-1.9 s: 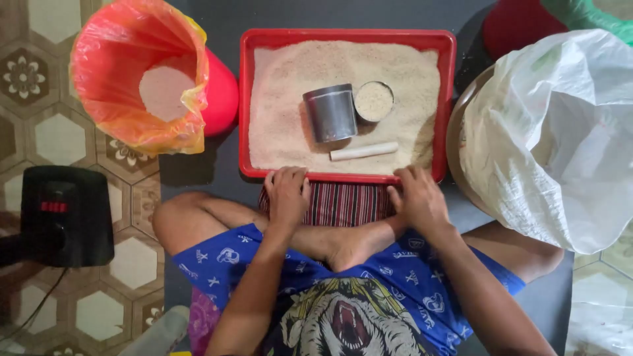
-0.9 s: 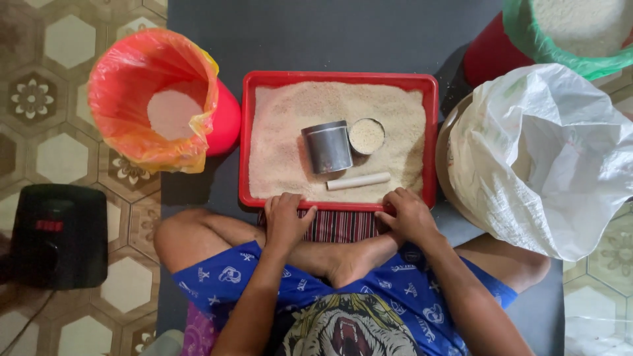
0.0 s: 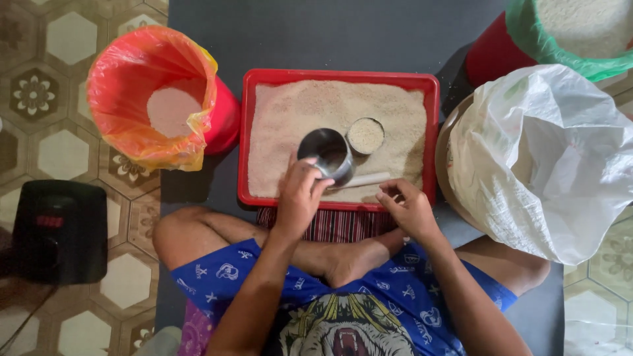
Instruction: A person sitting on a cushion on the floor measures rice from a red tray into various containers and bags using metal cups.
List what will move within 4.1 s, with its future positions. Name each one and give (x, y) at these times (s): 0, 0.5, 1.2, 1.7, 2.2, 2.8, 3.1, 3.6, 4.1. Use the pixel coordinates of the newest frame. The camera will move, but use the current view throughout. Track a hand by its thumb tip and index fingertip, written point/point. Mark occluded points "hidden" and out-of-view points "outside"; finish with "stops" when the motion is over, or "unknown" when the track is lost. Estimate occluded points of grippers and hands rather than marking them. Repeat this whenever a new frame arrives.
large dark metal cup: (325, 157) (387, 180) (401, 189) (385, 194) (383, 192) (390, 161) (382, 126) (384, 113) (336, 129)
small shiny metal cup: (365, 136) (365, 136) (336, 134) (155, 78) (153, 91) (207, 130) (285, 168) (288, 174) (305, 152)
left hand: (333, 181)/(318, 182) (354, 172)/(345, 160) (358, 147)/(320, 114) (128, 68)/(101, 65) (117, 83)/(134, 78) (191, 124)/(172, 104) (291, 160)/(268, 158) (306, 192)/(276, 157) (307, 161)/(281, 149)
right hand: (377, 196)/(380, 187) (394, 181)/(407, 173) (414, 193)/(417, 179) (396, 201)/(400, 180) (395, 199)/(399, 178) (392, 169)/(431, 152) (360, 146)/(416, 110) (360, 138)/(396, 97) (327, 153)/(353, 109)

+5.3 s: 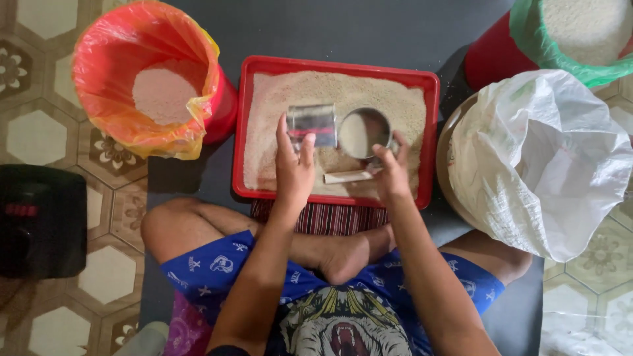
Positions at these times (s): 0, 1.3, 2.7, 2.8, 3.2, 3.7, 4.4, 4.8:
large dark metal cup: (365, 134) (391, 107) (360, 166) (356, 165) (381, 160) (404, 134) (396, 124) (404, 160)
small shiny metal cup: (312, 127) (356, 128) (356, 128) (356, 128) (352, 122) (353, 146) stops
white leveling stick: (349, 177) (347, 176) (291, 148) (291, 148) (291, 148) (291, 148) (308, 134) (350, 117)
left hand: (313, 134)/(284, 113) (317, 185)/(337, 168) (324, 160)/(319, 159) (327, 149)/(328, 155) (340, 144)/(340, 123) (335, 161)/(331, 144) (304, 155)/(299, 146) (334, 136)/(335, 121)
right hand: (374, 144)/(397, 131) (377, 144)/(395, 104) (332, 188)/(372, 159) (329, 180)/(368, 155) (375, 173)/(417, 159) (379, 162)/(435, 124) (377, 160)/(405, 120) (385, 190)/(417, 152)

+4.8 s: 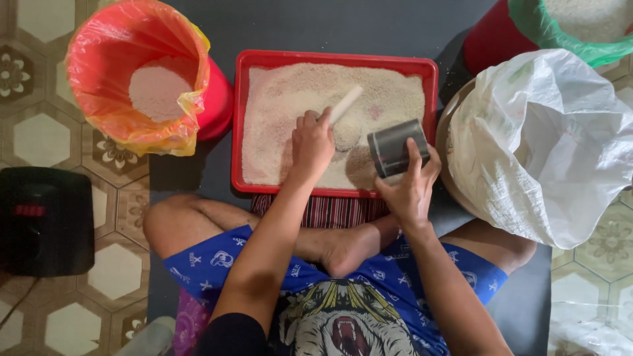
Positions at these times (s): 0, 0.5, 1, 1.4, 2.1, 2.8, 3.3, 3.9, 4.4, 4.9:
large dark metal cup: (399, 148) (400, 163) (400, 162) (399, 161) (396, 160) (397, 159) (391, 145) (274, 68) (314, 116) (377, 119)
small shiny metal cup: (344, 135) (344, 135) (344, 135) (344, 135) (270, 69) (144, 57) (153, 59) (284, 158) (285, 154) (295, 143)
white leveling stick: (342, 107) (348, 141) (350, 134) (330, 166) stops
left hand: (329, 128)/(330, 112) (325, 156)/(333, 142) (324, 148)/(336, 130) (343, 159)/(324, 123) (290, 71)/(223, 48) (98, 42)/(126, 45) (120, 51)/(129, 39) (275, 148)/(256, 153) (305, 165)/(262, 138) (318, 154)/(271, 133)
right hand: (381, 180)/(411, 139) (380, 184)/(423, 152) (378, 180)/(423, 149) (376, 177)/(419, 146) (378, 180)/(417, 149) (376, 178)/(416, 148) (367, 172)/(423, 142) (287, 115)/(271, 48) (322, 155)/(326, 90) (353, 150)/(403, 111)

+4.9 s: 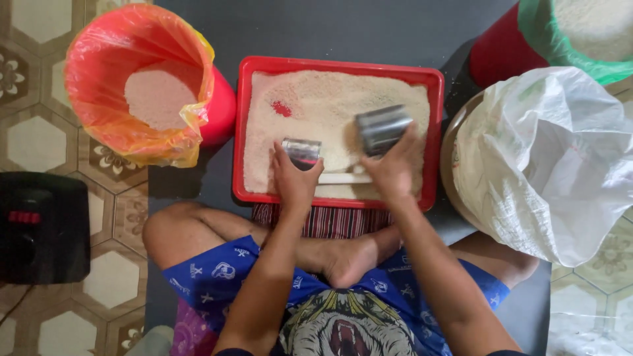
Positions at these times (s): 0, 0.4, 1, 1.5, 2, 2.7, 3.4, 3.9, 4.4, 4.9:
large dark metal cup: (384, 130) (359, 137) (414, 119) (416, 107) (402, 101) (403, 172) (386, 166) (348, 162) (386, 160) (405, 130)
small shiny metal cup: (301, 154) (317, 148) (351, 120) (361, 129) (361, 129) (361, 129) (361, 129) (361, 129) (365, 124) (370, 151)
white leveling stick: (341, 179) (341, 179) (341, 179) (370, 187) (331, 167) (290, 119) (292, 141) stops
left hand: (323, 164)/(275, 141) (316, 145)/(303, 146) (360, 136)/(360, 119) (352, 184)/(356, 177) (308, 176)/(312, 160) (286, 148)/(280, 124) (303, 161)/(283, 152) (323, 146)/(312, 140) (354, 141)/(358, 126) (326, 146)/(320, 127)
right hand: (358, 160)/(411, 122) (341, 162)/(387, 129) (398, 143)/(466, 120) (396, 147)/(469, 95) (388, 140)/(443, 91) (384, 200)/(442, 158) (354, 190)/(401, 151) (321, 182)/(364, 148) (378, 175)/(423, 164) (378, 167)/(429, 121)

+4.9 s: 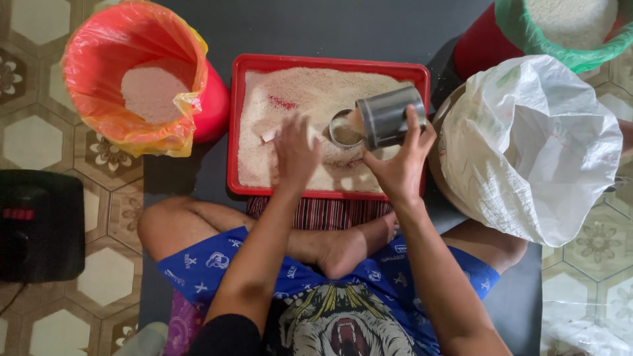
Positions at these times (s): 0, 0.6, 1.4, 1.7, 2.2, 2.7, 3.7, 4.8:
large dark metal cup: (391, 117) (393, 126) (379, 163) (390, 163) stops
small shiny metal cup: (345, 130) (345, 130) (345, 130) (345, 130) (345, 130) (345, 130) (345, 130) (286, 82)
white leveling stick: (272, 133) (294, 126) (356, 106) (356, 126) (357, 103) (347, 153) (330, 182) (330, 182)
left hand: (317, 138)/(310, 119) (286, 144)/(282, 134) (341, 120)/(345, 104) (336, 137)/(346, 123) (338, 116)/(346, 98) (327, 166)/(339, 146) (336, 150)/(321, 138) (301, 89)/(250, 57)
right hand: (366, 155)/(413, 106) (375, 161)/(406, 122) (366, 198)/(390, 151) (374, 191)/(407, 149) (373, 190)/(408, 148) (372, 189)/(408, 148) stops

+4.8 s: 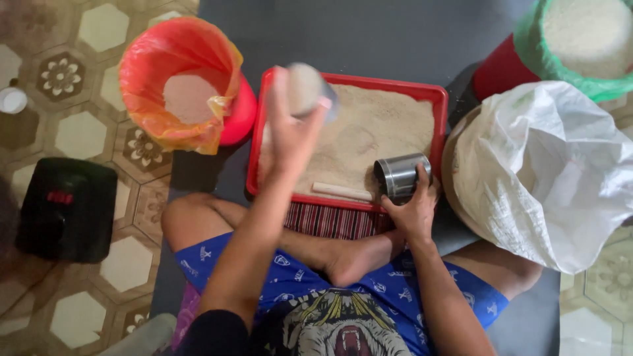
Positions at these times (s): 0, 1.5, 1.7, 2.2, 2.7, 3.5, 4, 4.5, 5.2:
large dark metal cup: (403, 176) (403, 171) (402, 163) (402, 135) (383, 136) (348, 135) (397, 140) (415, 122) (404, 102)
small shiny metal cup: (309, 92) (263, 86) (304, 138) (337, 159) (344, 147) (307, 145) (331, 120) (361, 135) (361, 135)
left hand: (323, 102)/(279, 70) (247, 74)/(219, 69) (295, 126)/(274, 125) (352, 181)/(322, 142) (349, 157)/(320, 141) (327, 155)/(286, 137) (319, 135)/(318, 117) (360, 171)/(370, 153) (340, 202)/(344, 189)
right hand: (383, 199)/(421, 163) (380, 192)/(423, 164) (374, 182)/(420, 157) (374, 158)/(416, 125) (371, 152)/(407, 122) (334, 161)/(365, 123) (402, 151)/(424, 143) (399, 138)/(456, 111) (383, 138)/(420, 92)

